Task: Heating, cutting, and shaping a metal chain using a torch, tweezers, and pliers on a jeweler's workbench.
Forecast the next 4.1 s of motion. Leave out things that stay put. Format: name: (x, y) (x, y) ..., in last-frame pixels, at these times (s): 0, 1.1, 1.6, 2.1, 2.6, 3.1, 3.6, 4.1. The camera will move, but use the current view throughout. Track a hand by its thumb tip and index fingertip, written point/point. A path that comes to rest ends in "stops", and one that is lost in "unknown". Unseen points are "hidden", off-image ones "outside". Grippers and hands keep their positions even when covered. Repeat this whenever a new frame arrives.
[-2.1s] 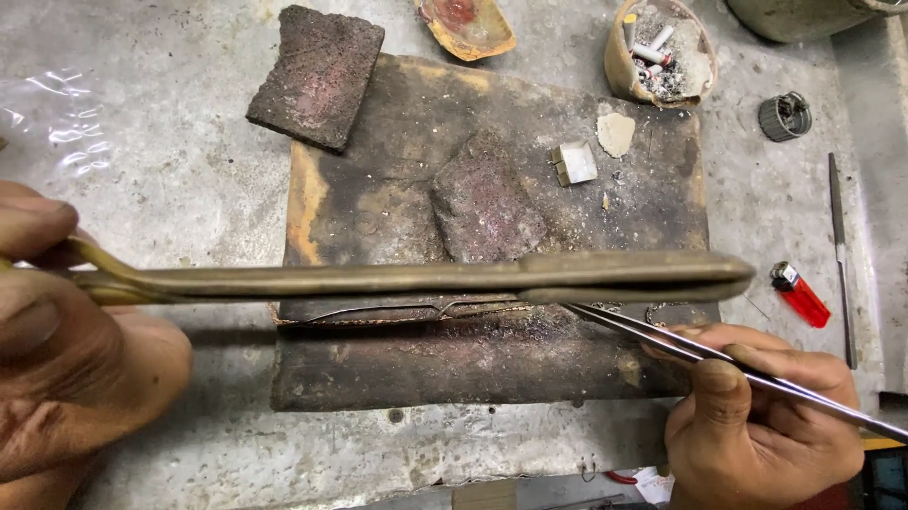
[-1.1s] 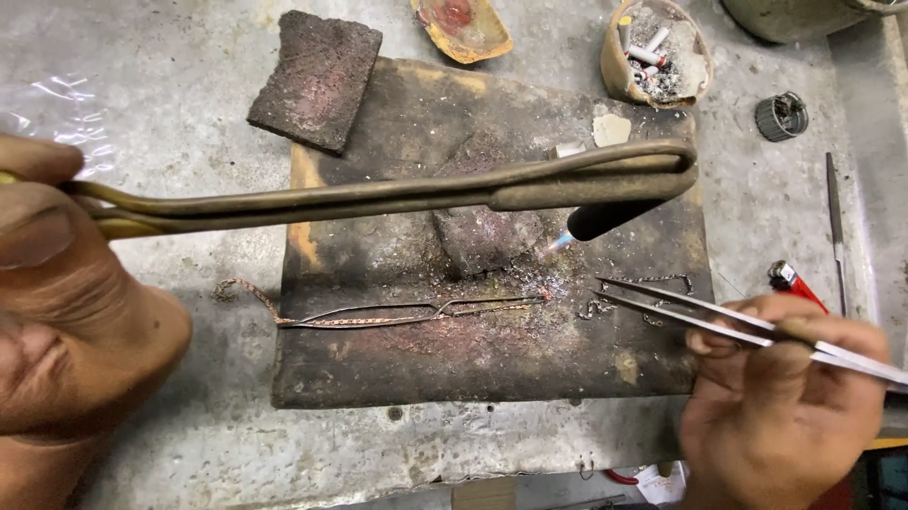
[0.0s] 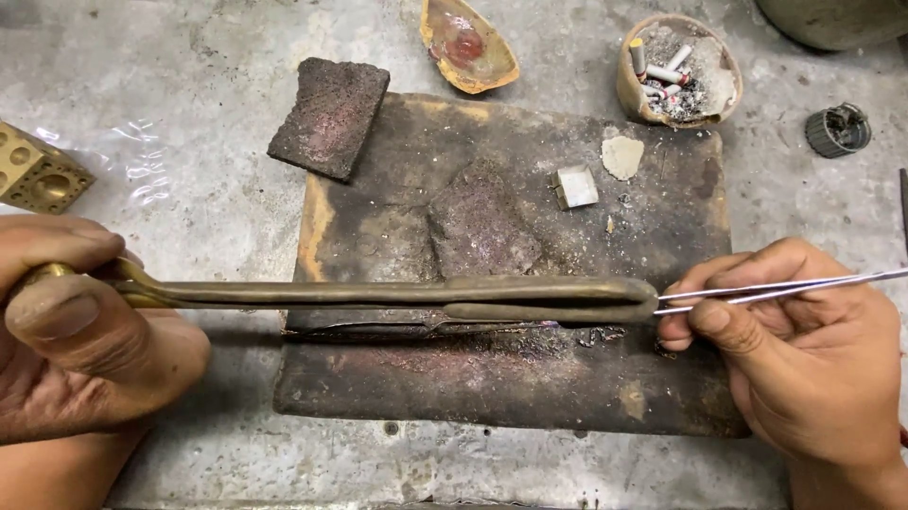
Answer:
brass gas torch: (319, 295) (324, 295) (324, 295) (324, 292) (321, 282) (314, 268) (320, 286) hidden
left hand: (36, 287)/(105, 248) (47, 287)/(108, 252) (50, 285)/(109, 248) (53, 286)/(111, 247) (56, 277)/(109, 242) (58, 263)/(115, 235) (56, 276)/(110, 243) unknown

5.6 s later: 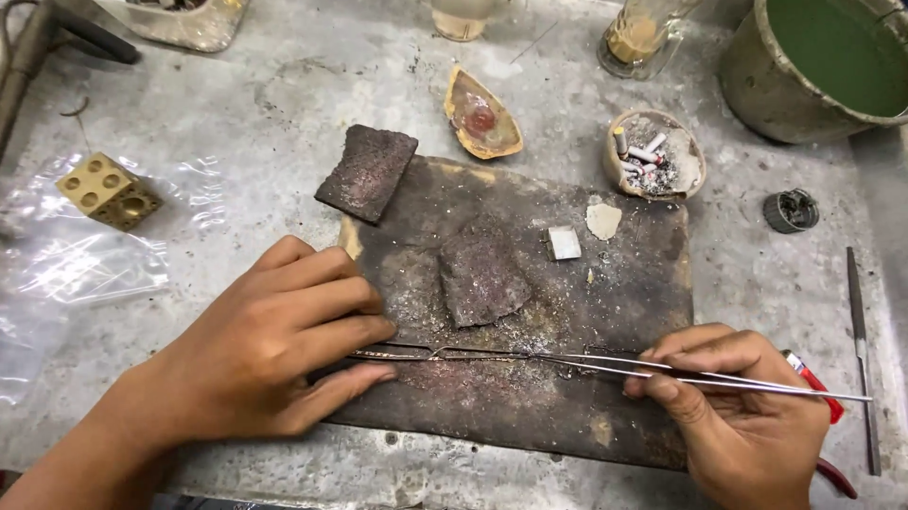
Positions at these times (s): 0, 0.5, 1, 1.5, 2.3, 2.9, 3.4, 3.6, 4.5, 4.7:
long steel tweezers: (707, 378) (705, 382) (704, 361) (739, 383) outside outside outside outside (778, 487) outside
dark cross-lock tweezers: (418, 351) (414, 351) (362, 279) (394, 269) (366, 276) stops
copper-colored chain: (390, 357) (390, 357) (390, 357) (428, 375) (723, 189) outside outside outside outside outside
left hand: (402, 370)/(384, 338) (387, 356)/(369, 349) (337, 299)/(326, 289) (379, 375)/(376, 371) (836, 11)/(749, 21) outside outside outside outside outside
right hand: (650, 381)/(681, 369) (650, 384)/(687, 371) (678, 365)/(696, 360) (707, 369)/(709, 368) outside outside outside outside (790, 497)/(755, 461) outside/(665, 499)

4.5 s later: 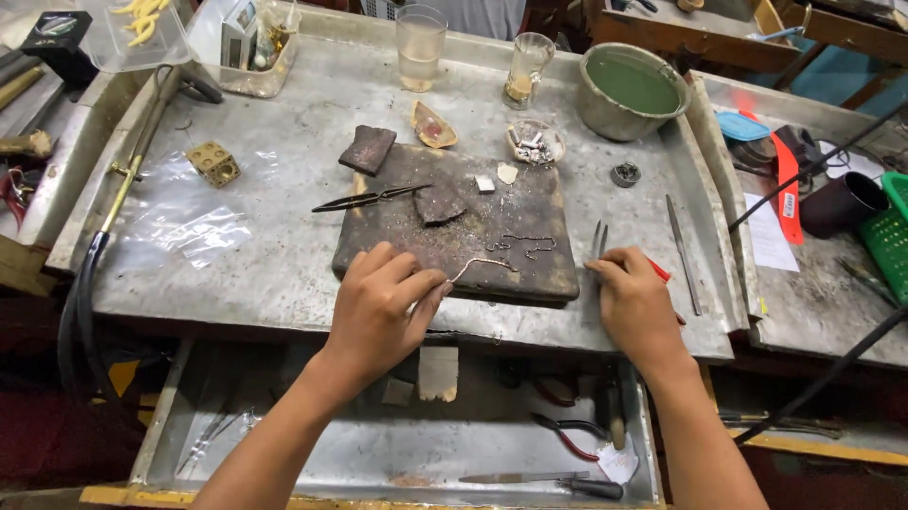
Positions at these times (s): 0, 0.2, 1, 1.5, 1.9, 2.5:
long steel tweezers: (596, 262) (582, 241) stops
copper-colored chain: (465, 268) (465, 270) (445, 290) (415, 294) (424, 286) (359, 273)
left hand: (446, 281)/(437, 286) (446, 288)/(437, 292) (402, 288)/(401, 288) (410, 287)/(411, 290) (406, 282)/(419, 286) (337, 239)/(333, 242)
right hand: (610, 278)/(590, 261) (538, 279)/(535, 262) (510, 265)/(512, 262) (423, 285)/(430, 293) (435, 282)/(444, 285) (502, 258)/(492, 225)

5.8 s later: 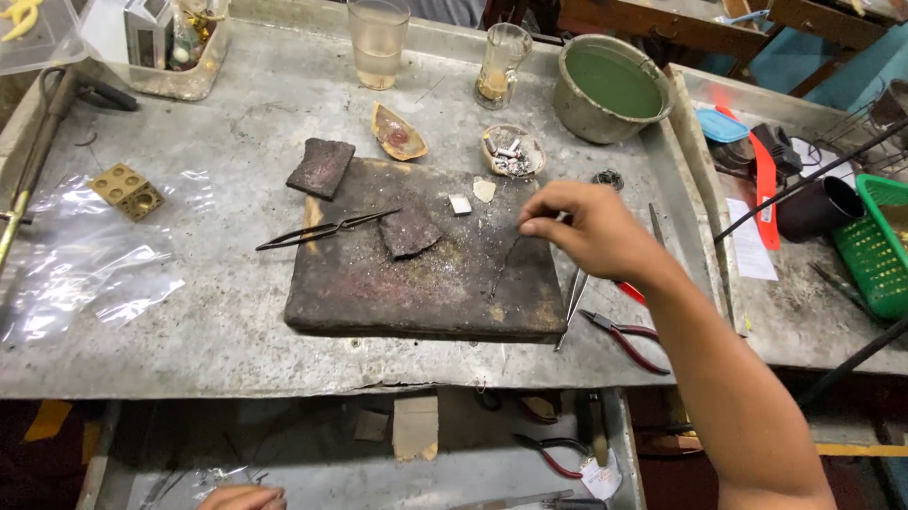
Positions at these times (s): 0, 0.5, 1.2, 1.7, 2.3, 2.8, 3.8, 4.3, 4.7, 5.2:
copper-colored chain: hidden (303, 461) (390, 507) (405, 509) outside (404, 509) outside stops
red-handled pliers: (624, 334) (624, 334) (495, 490) (441, 507) (432, 504) (434, 504) outside outside outside outside
left hand: outside/(288, 492) (287, 491)/(294, 485) (386, 509)/(386, 501) outside/(401, 508) outside/(395, 508) (397, 509)/(397, 508) outside outside outside outside
right hand: (525, 231)/(522, 225) (629, 290)/(649, 311) (474, 494)/(471, 472) (440, 492)/(429, 468) (443, 476)/(427, 464) (447, 473)/(431, 461) outside/(420, 501) outside outside outside

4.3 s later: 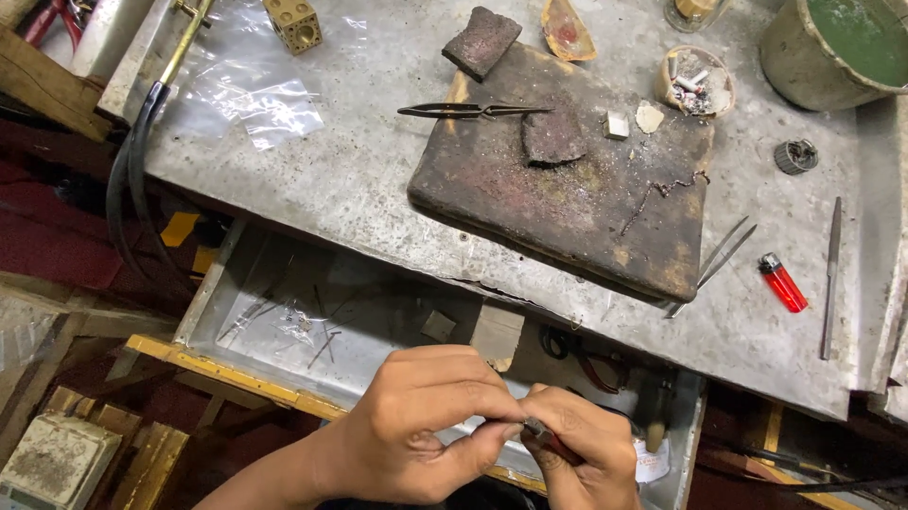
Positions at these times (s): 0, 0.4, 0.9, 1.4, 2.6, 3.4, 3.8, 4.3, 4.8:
copper-colored chain: (524, 421) (523, 419) (526, 418) (526, 417) (505, 390) (479, 370) (519, 346) (563, 366) (557, 372)
blackened thin chain: (660, 188) (660, 188) (660, 188) (660, 188) (660, 188) (631, 232) (682, 263) (588, 374) (562, 381)
red-handled pliers: (550, 438) (553, 443) (557, 443) (558, 447) (762, 321) (767, 314) stops
left hand: (518, 423)/(524, 415) (512, 416)/(526, 423) (518, 422)/(523, 413) (512, 419)/(523, 419) (499, 393)/(495, 386) (479, 369)/(481, 366) (518, 343)/(522, 329) (561, 369)/(560, 352) (558, 376)/(550, 368)
right hand: (521, 435)/(507, 416) (521, 444)/(501, 417) (524, 447)/(501, 438) (528, 459)/(503, 449) (749, 325)/(762, 294) (646, 226)/(639, 219) (735, 256)/(725, 250) (625, 405)/(615, 391) (575, 388)/(606, 393)

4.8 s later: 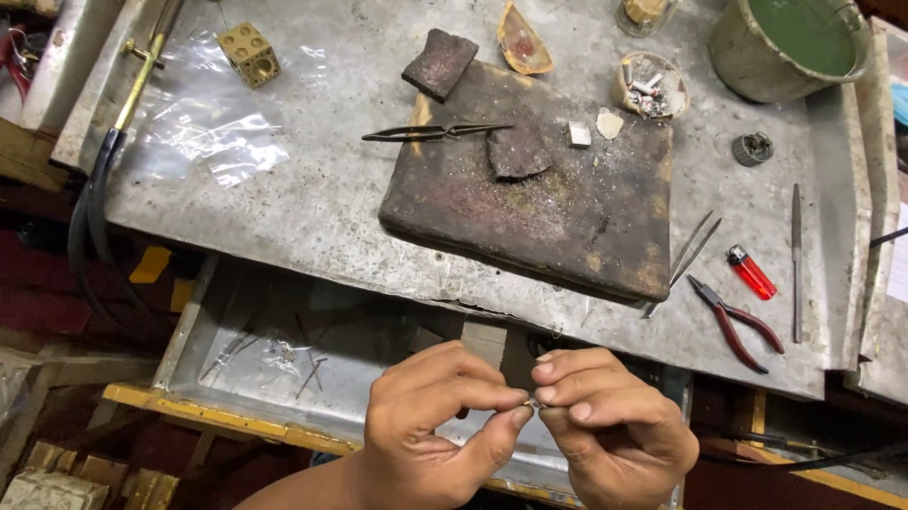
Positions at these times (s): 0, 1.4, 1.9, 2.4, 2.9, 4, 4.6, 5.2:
copper-colored chain: (528, 404) (521, 396) (520, 395) (520, 400) (518, 390) stops
blackened thin chain: (539, 404) (531, 394) (528, 396) (528, 400) (526, 391) (528, 390) (522, 385) (520, 389)
left hand: (528, 409)/(521, 400) (519, 397)/(516, 396) (516, 398)/(511, 401) (519, 399)/(513, 402) (517, 389)/(507, 399) (511, 391)/(513, 388) (497, 391)/(510, 381) (497, 394)/(510, 380)
right hand: (550, 414)/(579, 417) (536, 406)/(572, 407) (536, 408)/(568, 427) (542, 411)/(573, 428) (531, 398)/(560, 422) (542, 396)/(571, 403) (536, 394)/(552, 400) (534, 393)/(558, 402)

